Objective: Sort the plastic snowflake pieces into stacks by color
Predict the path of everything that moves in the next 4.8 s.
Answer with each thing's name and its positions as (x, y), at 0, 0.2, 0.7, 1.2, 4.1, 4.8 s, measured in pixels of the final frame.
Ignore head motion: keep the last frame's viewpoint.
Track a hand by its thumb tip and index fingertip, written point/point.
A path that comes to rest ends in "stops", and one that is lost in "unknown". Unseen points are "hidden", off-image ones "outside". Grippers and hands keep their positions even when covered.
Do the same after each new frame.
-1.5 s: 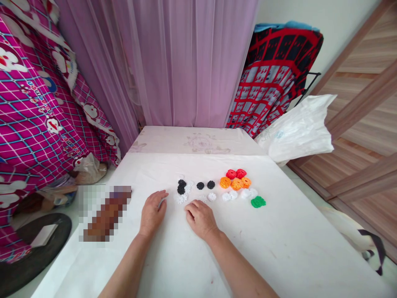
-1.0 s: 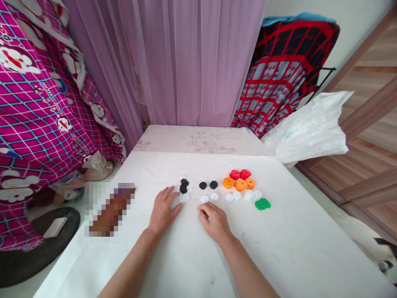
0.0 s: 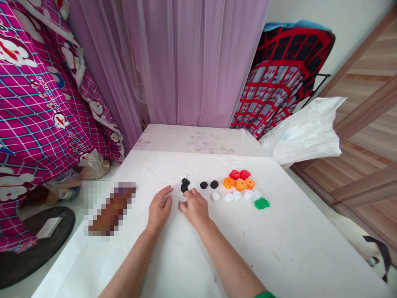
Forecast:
white snowflake piece: (183, 199) (190, 196) (206, 197) (206, 198) hidden hidden
right hand: (183, 202)/(183, 198) (191, 200)/(192, 195) (207, 199)/(207, 196) (215, 201)/(209, 196) (190, 202)/(190, 198) (187, 201)/(190, 201)

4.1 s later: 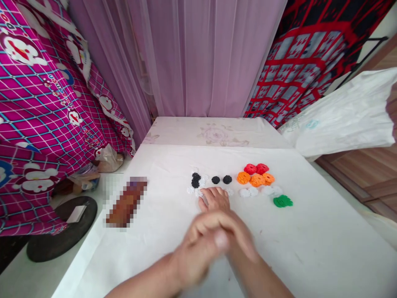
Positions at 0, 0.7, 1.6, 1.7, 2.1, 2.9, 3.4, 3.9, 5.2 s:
white snowflake piece: (198, 193) (198, 194) (216, 191) (217, 192) (217, 193) hidden hidden hidden hidden
white snowflake piece: hidden hidden (198, 190) (198, 190) (198, 190) (198, 191) (212, 190) (219, 192) hidden
right hand: (201, 197)/(200, 193) (198, 196)/(201, 196) (218, 194)/(219, 190) (219, 197)/(215, 188) (221, 197)/(214, 192) (199, 194)/(202, 192) (213, 194)/(213, 188) (222, 194)/(221, 191) (201, 182)/(197, 178)

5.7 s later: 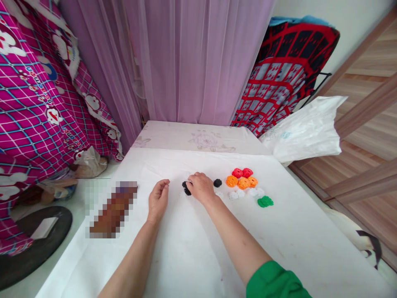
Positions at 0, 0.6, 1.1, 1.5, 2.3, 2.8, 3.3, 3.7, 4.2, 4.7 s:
black snowflake piece: hidden hidden (190, 181) (189, 181) (209, 181) (208, 182) hidden hidden hidden hidden
black snowflake piece: (188, 191) (189, 192) (189, 192) (189, 192) (189, 192) (189, 192) (189, 192) (191, 191) (210, 181) (207, 182)
right hand: (189, 183)/(189, 183) (192, 182)/(192, 182) (194, 185)/(191, 182) (190, 185)/(189, 181) (211, 184)/(209, 180) (210, 184)/(207, 179) (192, 197)/(192, 193) (194, 194)/(193, 189) (212, 184)/(210, 180) (213, 184)/(209, 179)

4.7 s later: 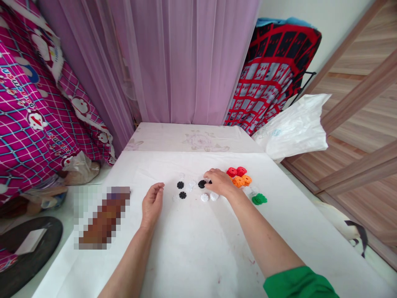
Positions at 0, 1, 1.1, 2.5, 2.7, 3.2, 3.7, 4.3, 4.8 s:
black snowflake piece: (182, 195) (182, 195) (183, 195) (205, 178) (205, 181) (201, 184) hidden hidden hidden
black snowflake piece: (181, 185) (181, 185) (181, 185) (181, 185) (181, 185) (181, 185) (179, 185) (178, 185) (203, 175)
right hand: (208, 184)/(204, 179) (193, 190)/(189, 188) (185, 198)/(184, 194) (207, 181)/(206, 178) (206, 184)/(204, 180) (204, 182)/(200, 178) (180, 188)/(183, 185) (177, 189)/(181, 184) (203, 179)/(203, 176)

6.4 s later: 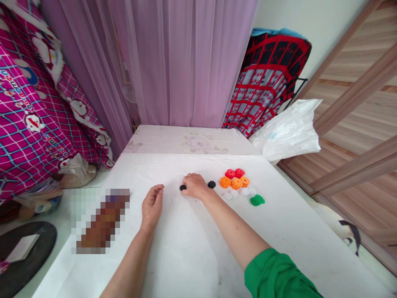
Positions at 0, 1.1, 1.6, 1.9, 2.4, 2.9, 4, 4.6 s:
black snowflake piece: (183, 187) (211, 185) hidden hidden hidden hidden (211, 184) (211, 184)
white snowflake piece: hidden (194, 187) (194, 187) (194, 187) (194, 187) (192, 185) (198, 213) (204, 197)
left hand: (162, 190)/(162, 187) (162, 190)/(163, 188) (162, 190)/(162, 187) (162, 191)/(162, 187) (162, 190)/(163, 188) (162, 190)/(163, 187) (162, 191)/(162, 187) (159, 203)/(159, 199)
right hand: (184, 190)/(185, 186) (213, 183)/(210, 188) (210, 184)/(207, 186) (204, 187)/(202, 179) (197, 187)/(196, 183) (193, 186)/(192, 185) (199, 217)/(199, 214) (205, 199)/(207, 197)

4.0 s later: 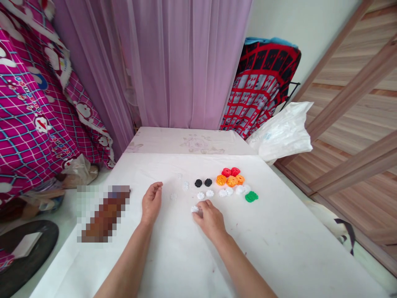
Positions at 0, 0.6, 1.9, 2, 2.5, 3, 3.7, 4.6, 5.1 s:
white snowflake piece: (195, 209) (201, 194) (201, 195) (201, 195) hidden hidden hidden hidden hidden
white snowflake piece: (173, 196) (173, 196) (174, 195) (175, 195) (201, 192) (201, 194) (202, 195) (202, 195) hidden
white snowflake piece: (179, 178) (179, 178) (179, 178) (179, 178) (179, 178) (179, 178) hidden (176, 193) (202, 193)
left hand: (161, 188)/(162, 185) (158, 199)/(158, 195) (156, 190)/(156, 187) stops
right hand: (196, 213)/(197, 210) (202, 196)/(204, 194) (173, 199)/(175, 196) (174, 199)/(176, 197) (203, 195)/(203, 193) (203, 195)/(203, 191) (172, 189)/(171, 184) (175, 195)/(177, 191) (203, 193)/(205, 191)

